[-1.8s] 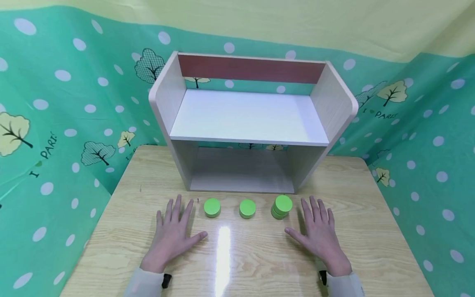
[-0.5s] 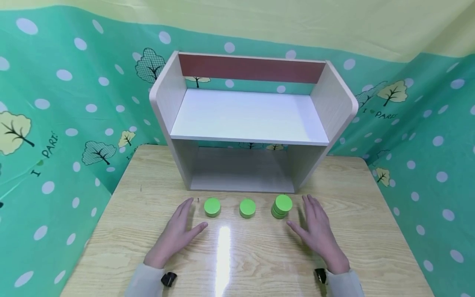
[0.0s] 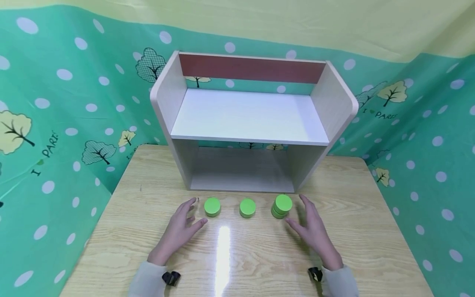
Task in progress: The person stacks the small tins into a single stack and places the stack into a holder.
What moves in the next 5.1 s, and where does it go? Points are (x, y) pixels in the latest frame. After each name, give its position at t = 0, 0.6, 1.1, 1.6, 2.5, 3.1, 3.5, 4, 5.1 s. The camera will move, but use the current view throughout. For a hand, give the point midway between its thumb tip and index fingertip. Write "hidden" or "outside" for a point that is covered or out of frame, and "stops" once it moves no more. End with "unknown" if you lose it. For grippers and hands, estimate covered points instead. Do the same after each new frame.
small round green tin: (212, 207) (212, 207) (212, 207) (212, 207) (213, 206) (212, 206) (212, 206) (214, 204) (227, 198)
left hand: (197, 210) (199, 209) (202, 208) (206, 208) (207, 207) (207, 207) (207, 207) (209, 204) (221, 197)
right hand: (293, 208) (288, 206) (284, 207) stops

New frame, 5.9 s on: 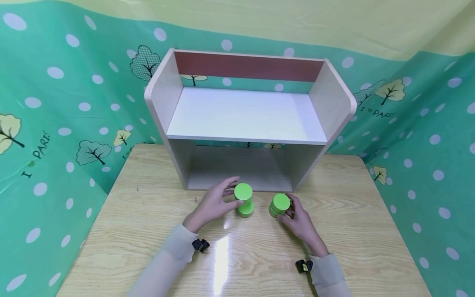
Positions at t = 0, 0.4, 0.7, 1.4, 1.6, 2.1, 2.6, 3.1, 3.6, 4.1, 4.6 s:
small round green tin: (243, 193) (250, 194) (253, 195) (265, 194) (268, 194) (275, 194) (281, 195) (284, 197) stops
left hand: (239, 192) (246, 192) (250, 193) (263, 191) (266, 191) (273, 191) (279, 192) (283, 195) (283, 195) (280, 197) (271, 196)

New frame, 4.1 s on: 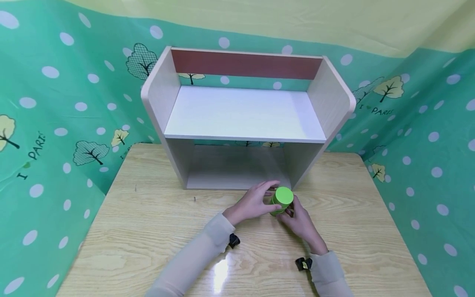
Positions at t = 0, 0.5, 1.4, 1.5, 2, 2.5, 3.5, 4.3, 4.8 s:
left hand: (279, 196) (270, 195) (251, 196) (248, 197) (242, 200) (241, 204) stops

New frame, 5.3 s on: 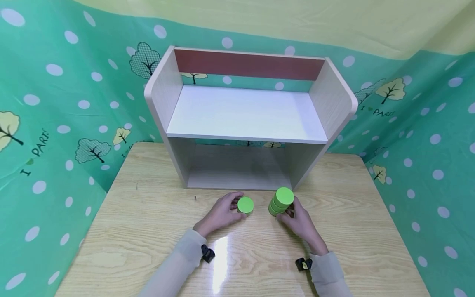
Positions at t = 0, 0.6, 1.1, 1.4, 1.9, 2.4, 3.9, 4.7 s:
small round green tin: (246, 205) (246, 204) (247, 202) (249, 200) (252, 198) (254, 195) (267, 188) (275, 186)
left hand: (242, 206) (242, 205) (245, 203) (245, 200) (248, 197) (251, 194) (264, 186) (273, 185)

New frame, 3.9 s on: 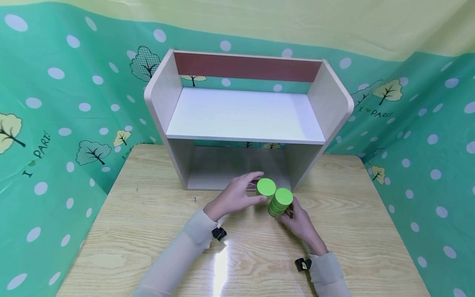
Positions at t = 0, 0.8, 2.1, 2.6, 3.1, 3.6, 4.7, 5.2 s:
small round green tin: (266, 188) (274, 187) (287, 192) stops
left hand: (263, 187) (272, 186) (285, 190) (285, 191) (281, 191) (272, 195) (269, 202) (271, 204)

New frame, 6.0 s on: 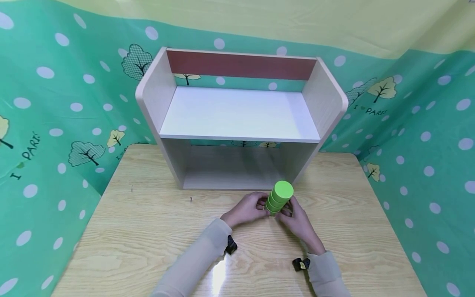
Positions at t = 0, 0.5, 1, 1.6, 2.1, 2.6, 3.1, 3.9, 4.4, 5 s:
small round green tin: (278, 198) (278, 198) (278, 198) (276, 198) (271, 196) (263, 196) (254, 195) (249, 190) (248, 187) (245, 181)
small round green tin: (283, 191) (283, 191) (282, 192) (280, 191) (274, 190) (266, 189) (257, 188) (252, 181) (251, 178) (248, 171)
stacked pair of green tins: (274, 206) (274, 206) (273, 207) (272, 206) (267, 205) (259, 205) (251, 205) (246, 201) (245, 198) (242, 193)
left hand: (269, 208) (269, 208) (269, 208) (268, 208) (263, 206) (255, 206) (247, 206) (242, 203) (241, 201) (236, 195)
right hand: (278, 206) (277, 206) (277, 206) (275, 206) (269, 204) (261, 204) (253, 204) (249, 200) (249, 197) (247, 191)

